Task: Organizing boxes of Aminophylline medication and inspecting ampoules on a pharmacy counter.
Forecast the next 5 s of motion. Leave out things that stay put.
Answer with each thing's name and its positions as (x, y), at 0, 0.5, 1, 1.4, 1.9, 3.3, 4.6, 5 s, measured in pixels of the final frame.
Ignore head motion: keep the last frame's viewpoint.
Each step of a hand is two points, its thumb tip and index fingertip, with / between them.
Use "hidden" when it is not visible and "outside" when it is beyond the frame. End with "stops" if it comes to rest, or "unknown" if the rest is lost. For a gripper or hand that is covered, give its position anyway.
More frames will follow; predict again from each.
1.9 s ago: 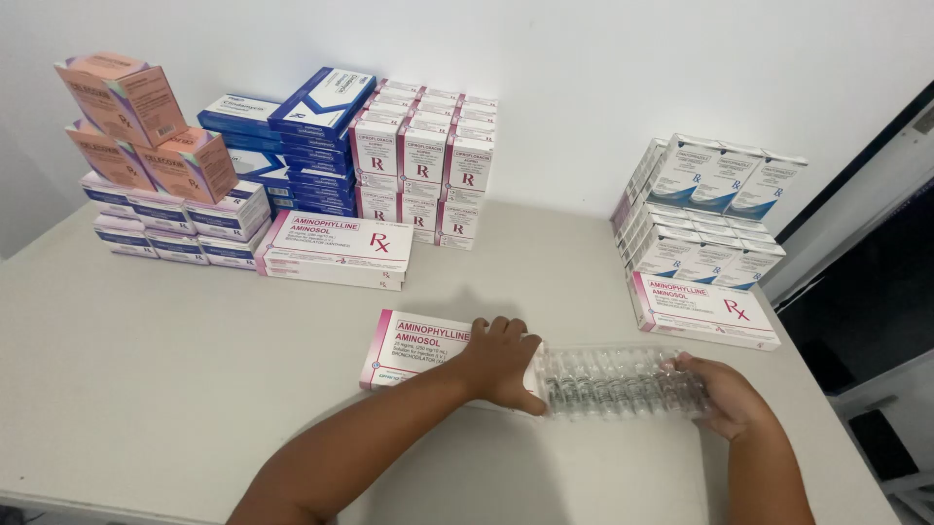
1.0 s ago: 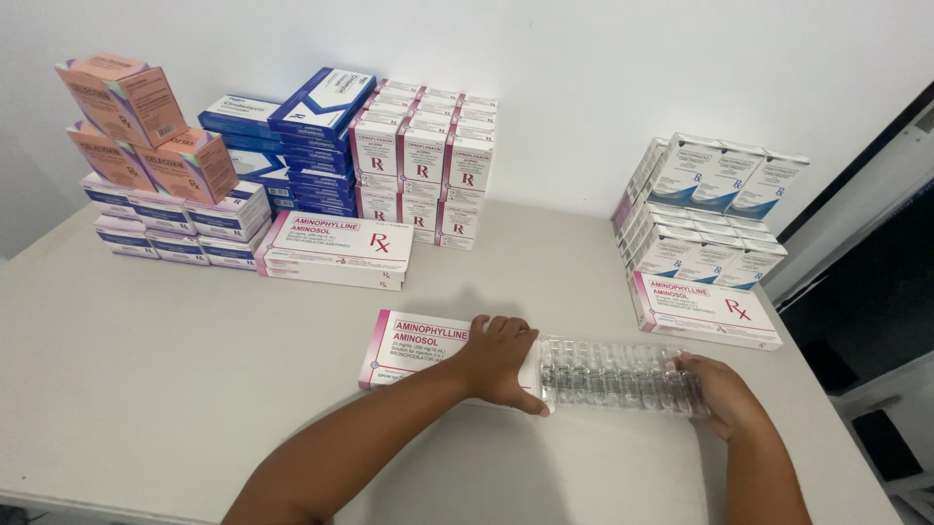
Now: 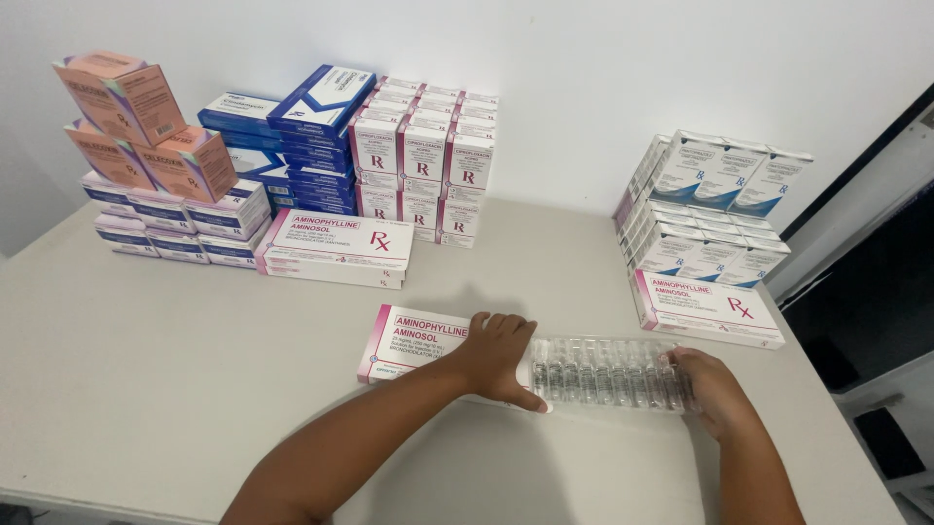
clear plastic tray of ampoules: (614, 375) (611, 375) (612, 374) (607, 376) (587, 376) (544, 378) hidden hidden
left hand: (538, 414)/(529, 326) (535, 411)/(532, 326) (534, 406)/(541, 334) (516, 435)/(535, 331) (526, 422)/(536, 331) (524, 423)/(532, 333) (541, 422)/(532, 337) (537, 419)/(536, 339)
right hand: (682, 350)/(663, 356) (682, 352)/(666, 363) (680, 352)/(665, 370) (676, 357)/(662, 371) (645, 354)/(642, 376) (560, 395)/(557, 355) (563, 386)/(549, 361) (555, 393)/(547, 363)

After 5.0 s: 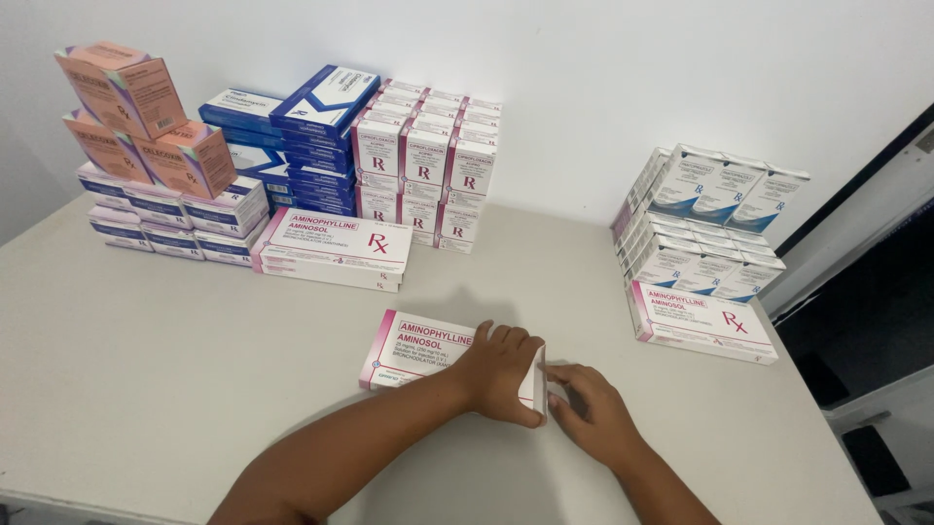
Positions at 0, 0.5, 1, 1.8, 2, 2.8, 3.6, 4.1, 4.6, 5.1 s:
white and pink Aminophylline box: (454, 362) (453, 361) (454, 363) (454, 362) (455, 364) (467, 369) stops
left hand: (535, 425)/(536, 345) (543, 433)/(533, 339) (545, 435)/(533, 338) (546, 435)/(532, 338) (539, 445)/(538, 343) (519, 441)/(537, 368) (524, 445)/(545, 381) (530, 435)/(551, 382) (526, 444)/(558, 378) (524, 441)/(560, 384)
right hand: (554, 400)/(547, 370) (542, 401)/(542, 372) (542, 398)/(540, 373) (548, 400)/(537, 375) (548, 404)/(539, 378) (539, 426)/(550, 384) (541, 431)/(552, 391) (535, 425)/(556, 385) (559, 409)/(552, 391) (557, 412)/(557, 396)

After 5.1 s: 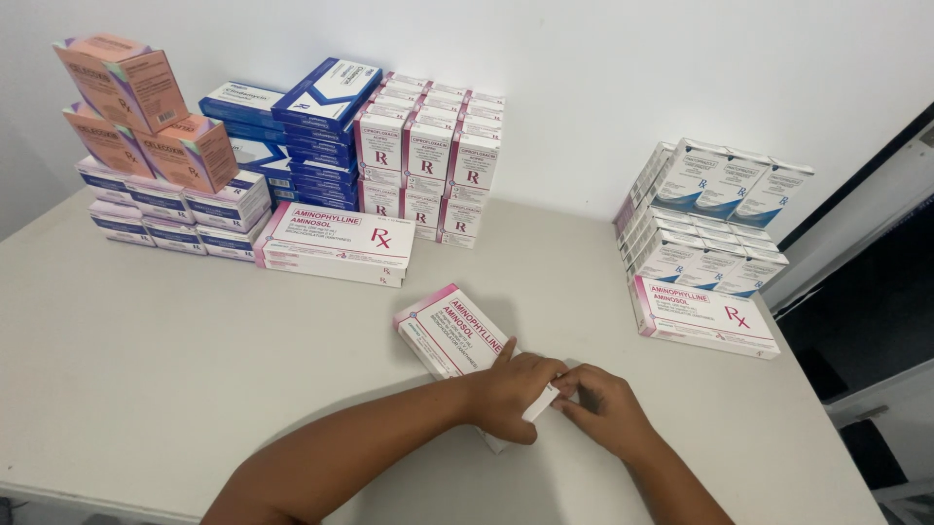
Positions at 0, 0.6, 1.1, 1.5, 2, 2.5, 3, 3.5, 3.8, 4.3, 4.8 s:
white and pink Aminophylline box: (474, 365) (477, 364) (483, 360) (485, 360) (484, 361) (485, 364) (484, 363) (485, 362) (486, 362) (487, 363) (490, 352)
left hand: (524, 434)/(561, 378) (500, 433)/(544, 354) (507, 451)/(544, 352) (527, 448)/(542, 346) (527, 369)/(506, 298) (457, 328)/(433, 326) (455, 330)/(435, 332) (459, 329)/(436, 330) (461, 329)/(436, 328) (459, 328)/(437, 331) (445, 332)/(435, 337)
right hand: (557, 406)/(557, 390) (552, 416)/(563, 390) (553, 412)/(567, 369) (557, 419)/(566, 361) (576, 394)/(588, 395) (565, 418)/(570, 415) (560, 418)/(562, 417) (574, 406)/(575, 411) (570, 417)/(572, 397) (570, 417)/(571, 400) (579, 396)/(565, 380)

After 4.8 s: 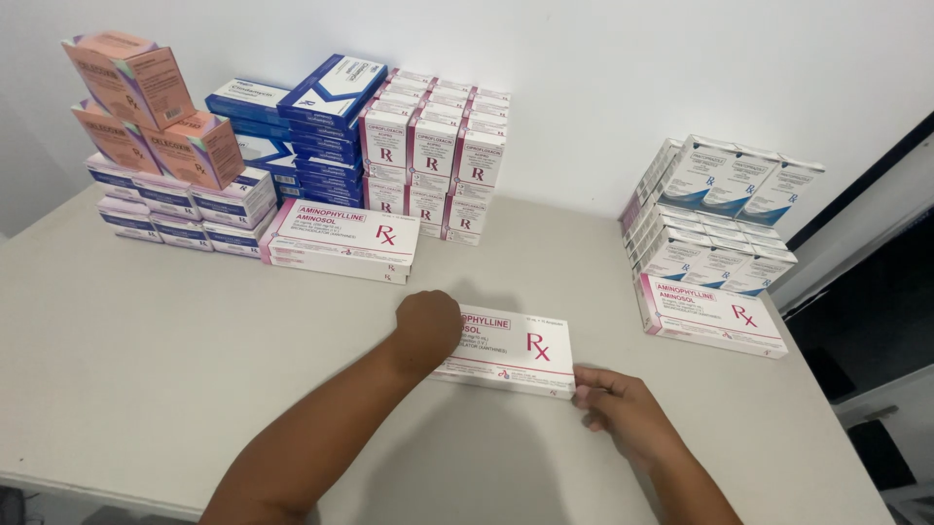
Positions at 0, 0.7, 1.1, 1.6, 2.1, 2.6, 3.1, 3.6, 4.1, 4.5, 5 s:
white and pink Aminophylline box: (493, 347) (493, 345) (496, 345) (502, 342) (512, 324) (519, 305) (501, 263) (494, 268) (487, 270) (376, 255) (376, 255)
white and pink Aminophylline box: (712, 314) (712, 314) (712, 314) (712, 314) (712, 314) (712, 314) (712, 314) (712, 314) (712, 314) (712, 314) (606, 289)
left hand: (449, 327)/(438, 333) (433, 324)/(428, 327) (426, 318)/(423, 321) (437, 324)/(434, 331) (451, 307)/(431, 298) (449, 287)/(442, 296) (447, 289)/(444, 250) (438, 284)/(422, 246) (417, 283)/(410, 271) (460, 324)/(455, 298) (544, 305)/(521, 284)
right hand: (582, 392)/(569, 376) (597, 373)/(588, 359) (597, 370)/(589, 359) (583, 375)/(574, 373) (577, 376)/(578, 353) (587, 361)/(591, 340) (560, 316)/(566, 296) (546, 316)/(554, 297) (530, 318)/(542, 299) (572, 319)/(573, 309) (653, 306)/(676, 295)

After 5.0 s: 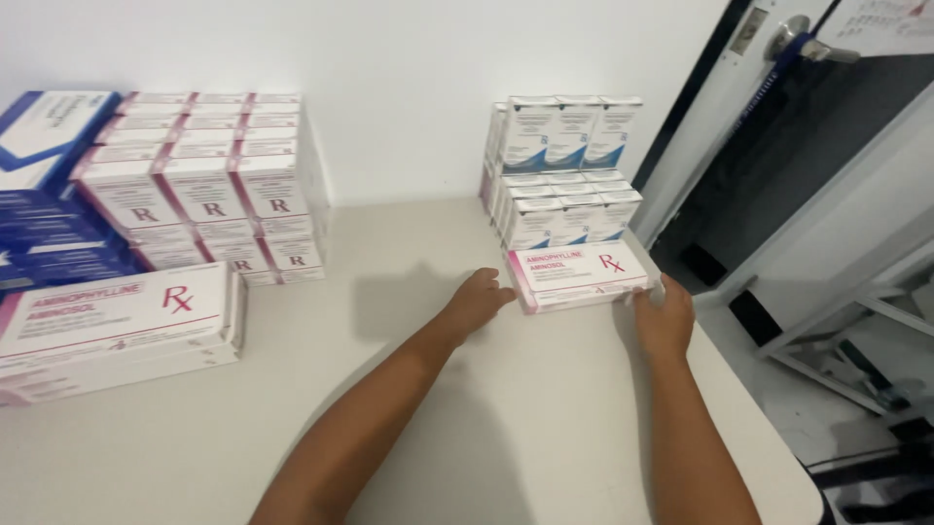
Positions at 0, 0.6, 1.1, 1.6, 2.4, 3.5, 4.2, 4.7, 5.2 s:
white and pink Aminophylline box: (581, 274) (566, 298) (541, 339) (522, 354) (518, 362) (518, 381) (518, 365) stops
left hand: (517, 294)/(496, 272) (511, 299)/(493, 281) (476, 328)/(459, 301) (463, 394)/(444, 294) (450, 397)/(450, 301) (441, 404)/(458, 309) (448, 401)/(444, 306) stops
right hand: (637, 289)/(661, 276) (640, 304)/(640, 307) (620, 348)/(619, 357) (604, 366)/(602, 375) (600, 375)/(597, 346) (602, 377)/(600, 368) (603, 379)/(596, 357) (606, 357)/(602, 342) (602, 367)/(609, 338)

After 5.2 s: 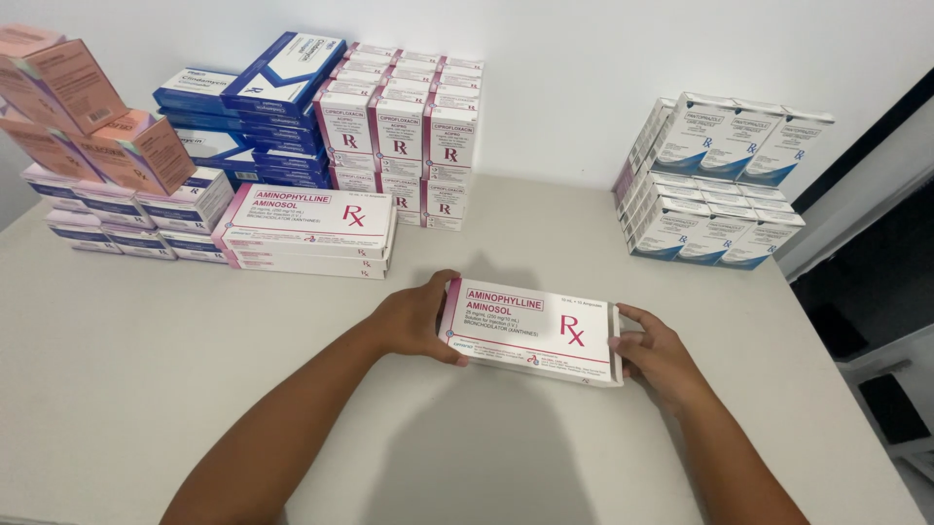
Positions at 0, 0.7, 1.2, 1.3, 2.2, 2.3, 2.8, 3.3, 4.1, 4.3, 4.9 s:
white and pink Aminophylline box: (528, 331) (530, 333) (530, 333) (530, 334) (529, 333) (528, 334) (526, 336) (526, 336) (526, 333) (530, 329) (520, 283)
clear plastic tray of ampoules: hidden hidden hidden hidden (627, 351) (642, 353) (654, 353) (685, 357) (687, 350) (647, 340) (568, 352)
left hand: (459, 371)/(450, 274) (463, 373)/(453, 279) (462, 375)/(452, 281) (462, 376)/(453, 280) (462, 375)/(453, 280) (461, 375)/(452, 280) (460, 376)/(451, 282) (460, 376)/(451, 282) (461, 377)/(451, 283) (469, 372)/(453, 280) (477, 329)/(447, 267)
right hand: (610, 341)/(617, 312) (615, 344)/(611, 347) (611, 341)/(612, 352) (611, 341)/(612, 352) (644, 344)/(655, 355) (666, 346)/(673, 356) (692, 337)/(699, 343) (757, 343)/(750, 343) (759, 338)/(743, 339) (723, 327)/(707, 329) (647, 324)/(632, 331)

